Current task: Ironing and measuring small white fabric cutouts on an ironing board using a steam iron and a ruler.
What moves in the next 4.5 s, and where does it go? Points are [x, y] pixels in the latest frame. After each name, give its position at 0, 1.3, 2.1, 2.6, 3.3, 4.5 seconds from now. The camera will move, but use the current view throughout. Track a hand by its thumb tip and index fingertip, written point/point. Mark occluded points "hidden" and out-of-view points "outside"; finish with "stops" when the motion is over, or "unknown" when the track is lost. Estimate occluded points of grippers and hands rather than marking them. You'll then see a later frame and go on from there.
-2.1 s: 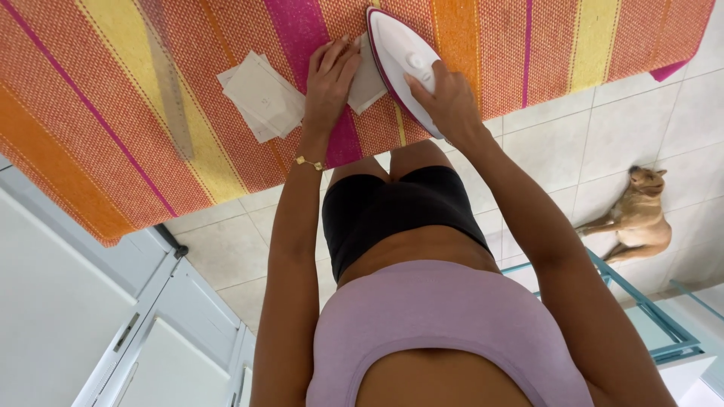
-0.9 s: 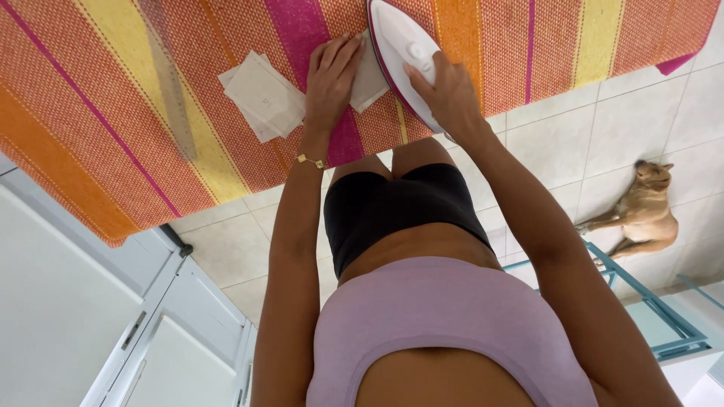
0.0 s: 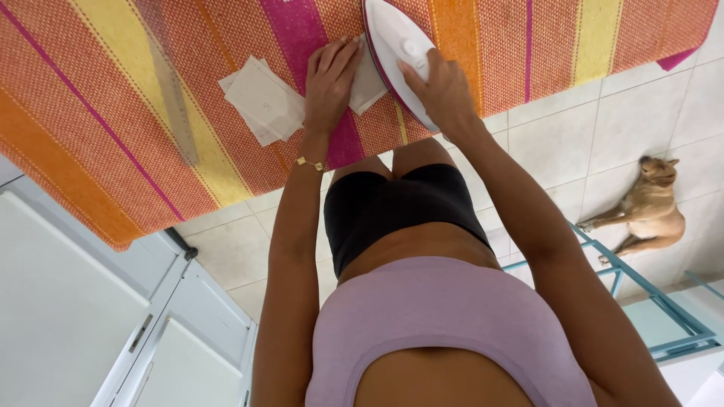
white and magenta steam iron: [404, 59] [400, 59] [397, 57] [397, 57] [403, 68] [417, 95]
left hand: [355, 62]/[360, 44] [355, 62]/[360, 45] [356, 61]/[360, 45] [356, 62]/[361, 45] [357, 61]/[362, 44] [386, 25]/[370, 17]
right hand: [398, 67]/[422, 68] [394, 66]/[419, 72] [390, 65]/[416, 69] [391, 65]/[416, 68] [396, 75]/[421, 79] [414, 107]/[439, 110]

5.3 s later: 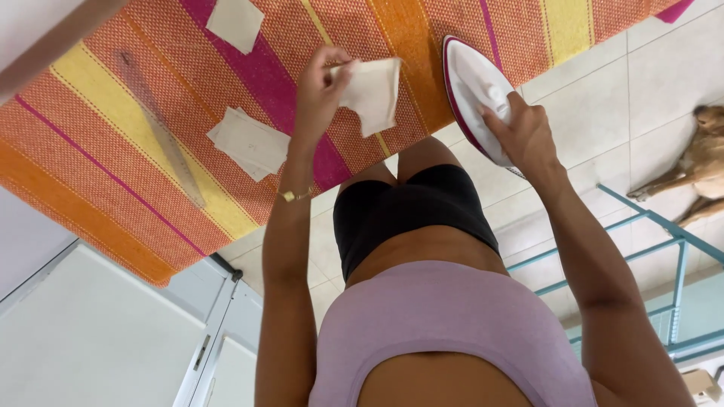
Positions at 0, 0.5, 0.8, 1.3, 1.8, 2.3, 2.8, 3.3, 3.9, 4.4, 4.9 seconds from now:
white and magenta steam iron: [484, 99] [419, 102] [440, 116] [431, 124] [427, 110] [414, 99] [402, 103] [406, 106] [407, 110] [409, 110] [437, 116]
white fabric cutout with a curved notch: [371, 93] [344, 90] [337, 89] [333, 88] [329, 89] [324, 90] [327, 90] [327, 90] [328, 90] stops
left hand: [352, 67]/[349, 62] [316, 96]/[321, 80] [371, 125]/[359, 118] [358, 118]/[348, 114] [357, 117]/[343, 113] [324, 128]/[319, 123] [319, 137]/[320, 118] [313, 130]/[313, 116] [303, 101]/[297, 99] [317, 107]/[302, 98] [317, 108]/[301, 97]
right hand: [481, 109]/[504, 105] [421, 120]/[445, 110] [442, 139]/[466, 128] [432, 147]/[454, 134] [430, 135]/[449, 114] [420, 126]/[434, 98] [406, 131]/[421, 103] [410, 135]/[424, 106] [409, 137]/[425, 109] [412, 135]/[428, 110] [439, 138]/[461, 119]

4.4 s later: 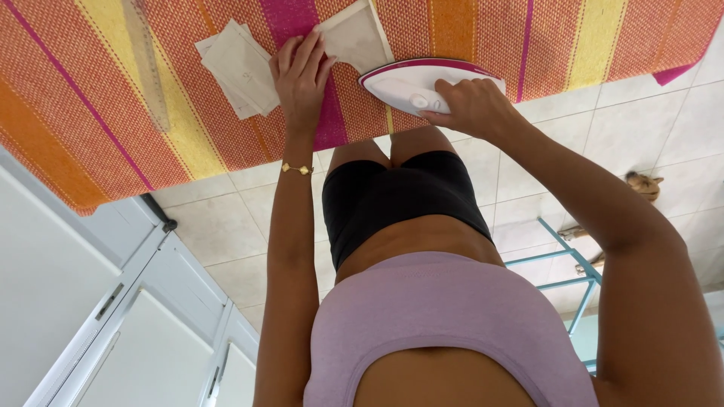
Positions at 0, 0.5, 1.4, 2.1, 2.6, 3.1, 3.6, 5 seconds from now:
white and magenta steam iron: [428, 88] [453, 104] [413, 118] [400, 88] [392, 92] [392, 77] [390, 78] [393, 69]
left hand: [334, 54]/[321, 37] [333, 54]/[320, 35] [333, 53]/[320, 34] [336, 59]/[318, 31] [337, 62]/[319, 32] [336, 59]/[317, 27] [335, 60]/[317, 29] [342, 31]/outside
right hand: [423, 116]/[446, 94] [450, 126]/[474, 114] [414, 130]/[423, 140] [394, 93]/[396, 112] [387, 90]/[390, 110] [388, 81]/[394, 106] [386, 83]/[391, 106] [390, 81]/[413, 91]

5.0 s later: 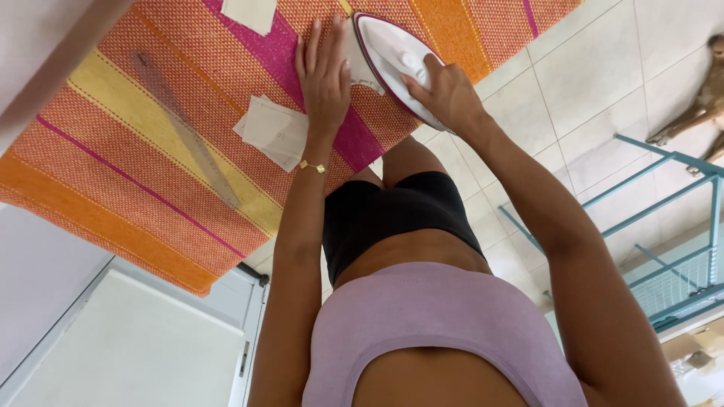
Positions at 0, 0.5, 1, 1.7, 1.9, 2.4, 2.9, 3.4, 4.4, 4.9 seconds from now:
white and magenta steam iron: [402, 68] [395, 59] [394, 59] [394, 59] [395, 59] [392, 59] [442, 42] [478, 39] stops
white fabric cutout with a curved notch: [356, 59] [351, 62] [350, 63] [350, 62] [350, 63] [349, 62] [362, 60] [367, 69] [359, 84] [364, 80]
left hand: [344, 58]/[340, 26] [331, 83]/[326, 59] [326, 89]/[328, 62] [328, 89]/[328, 62] [328, 89]/[328, 62] [328, 88]/[329, 62] [334, 60]/[323, 59] [338, 75]/[338, 65] [343, 52]/[333, 43] [348, 49]/[348, 40]
right hand: [403, 79]/[428, 78] [395, 71]/[423, 68] [396, 69]/[424, 69] [395, 70]/[424, 69] [396, 70]/[423, 68] [392, 68]/[419, 68] [450, 48]/[471, 36] [382, 34]/[356, 25] [379, 88]/[389, 76] [389, 85]/[395, 78]

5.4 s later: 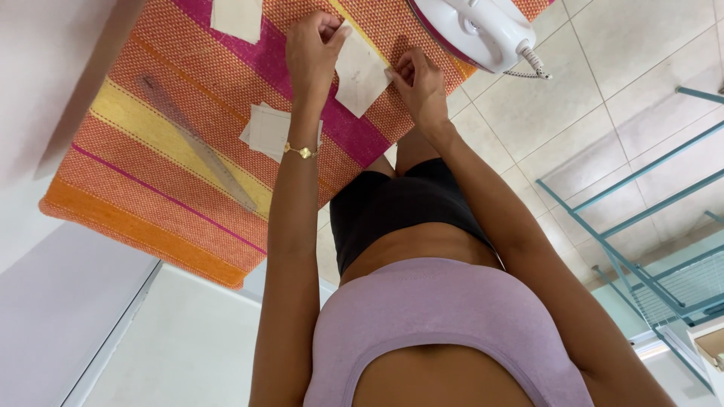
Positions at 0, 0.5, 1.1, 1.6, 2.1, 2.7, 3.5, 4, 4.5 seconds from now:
white and magenta steam iron: [473, 25] [464, 23] [401, 72] [384, 64] [380, 62] [376, 68] [390, 63] [397, 62] [408, 61]
white fabric cutout with a curved notch: [360, 74] [364, 72] [354, 75] [354, 80] [352, 83] [360, 93] [362, 83] [355, 75] [352, 73]
left hand: [350, 29]/[345, 33] [354, 25]/[352, 31] [341, 32]/[336, 21] [329, 47]/[319, 41] [328, 52]/[324, 50] [342, 99]/[338, 98] [354, 102]/[342, 100] [359, 112]/[353, 116] [359, 111]/[352, 114]
right hand: [385, 74]/[400, 69] [457, 20]/outside [406, 99]/[427, 92] [393, 84]/[411, 69] [390, 79]/[409, 68] [388, 76]/[402, 59] [402, 67]/[405, 37] [415, 64]/[418, 34] [433, 68]/[429, 41]

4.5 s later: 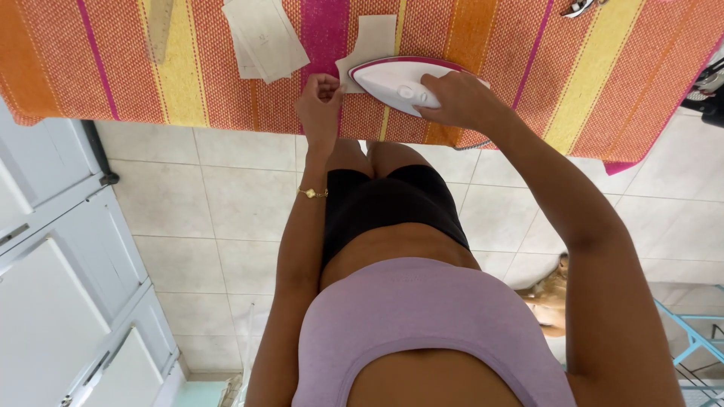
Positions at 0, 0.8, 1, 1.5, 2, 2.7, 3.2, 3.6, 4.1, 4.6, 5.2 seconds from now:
white and magenta steam iron: [413, 87] [404, 92] [392, 94] [389, 94] [365, 83] [379, 99] [419, 101] [418, 100] [426, 92] [569, 83] [582, 87]
white fabric cutout with a curved notch: [369, 52] [371, 49] [373, 47] [373, 47] [373, 47] [373, 47] [377, 53] [378, 52] [374, 57] [378, 59] [364, 34]
left hand: [345, 84]/[337, 81] [342, 59]/[342, 48] [310, 54]/[312, 35] [309, 90]/[311, 78] [301, 99]/[298, 90] [300, 99]/[298, 86] [360, 52]/[357, 41] [366, 44]/[361, 34] [365, 44]/[359, 32] [357, 86]/[339, 76] [346, 61]/[325, 25]
right hand: [416, 112]/[427, 94] [406, 118]/[417, 98] [392, 115]/[404, 99] [385, 110]/[401, 97] [363, 99]/[379, 88] [378, 118]/[389, 98] [420, 122]/[431, 105] [418, 125]/[428, 108] [428, 110]/[444, 97] [563, 87]/[592, 86] outside

